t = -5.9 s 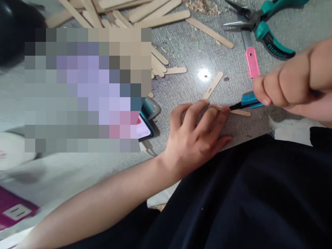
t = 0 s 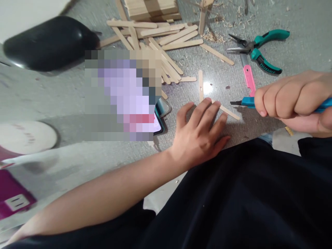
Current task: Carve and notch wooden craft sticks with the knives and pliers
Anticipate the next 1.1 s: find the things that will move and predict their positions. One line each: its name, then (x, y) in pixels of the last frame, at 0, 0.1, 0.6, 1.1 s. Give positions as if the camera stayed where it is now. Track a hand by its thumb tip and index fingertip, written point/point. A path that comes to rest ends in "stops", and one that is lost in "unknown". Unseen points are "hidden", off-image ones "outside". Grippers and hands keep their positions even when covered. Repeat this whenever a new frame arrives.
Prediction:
blue craft knife: (251, 102) (248, 104) (243, 106) (244, 111)
left hand: (226, 135)/(227, 116) (226, 135)/(227, 115) (226, 134)/(228, 114) (228, 136)/(227, 107)
right hand: (331, 115)/(315, 123) outside/(312, 120) (315, 126)/(301, 127) (314, 160)/(300, 140)

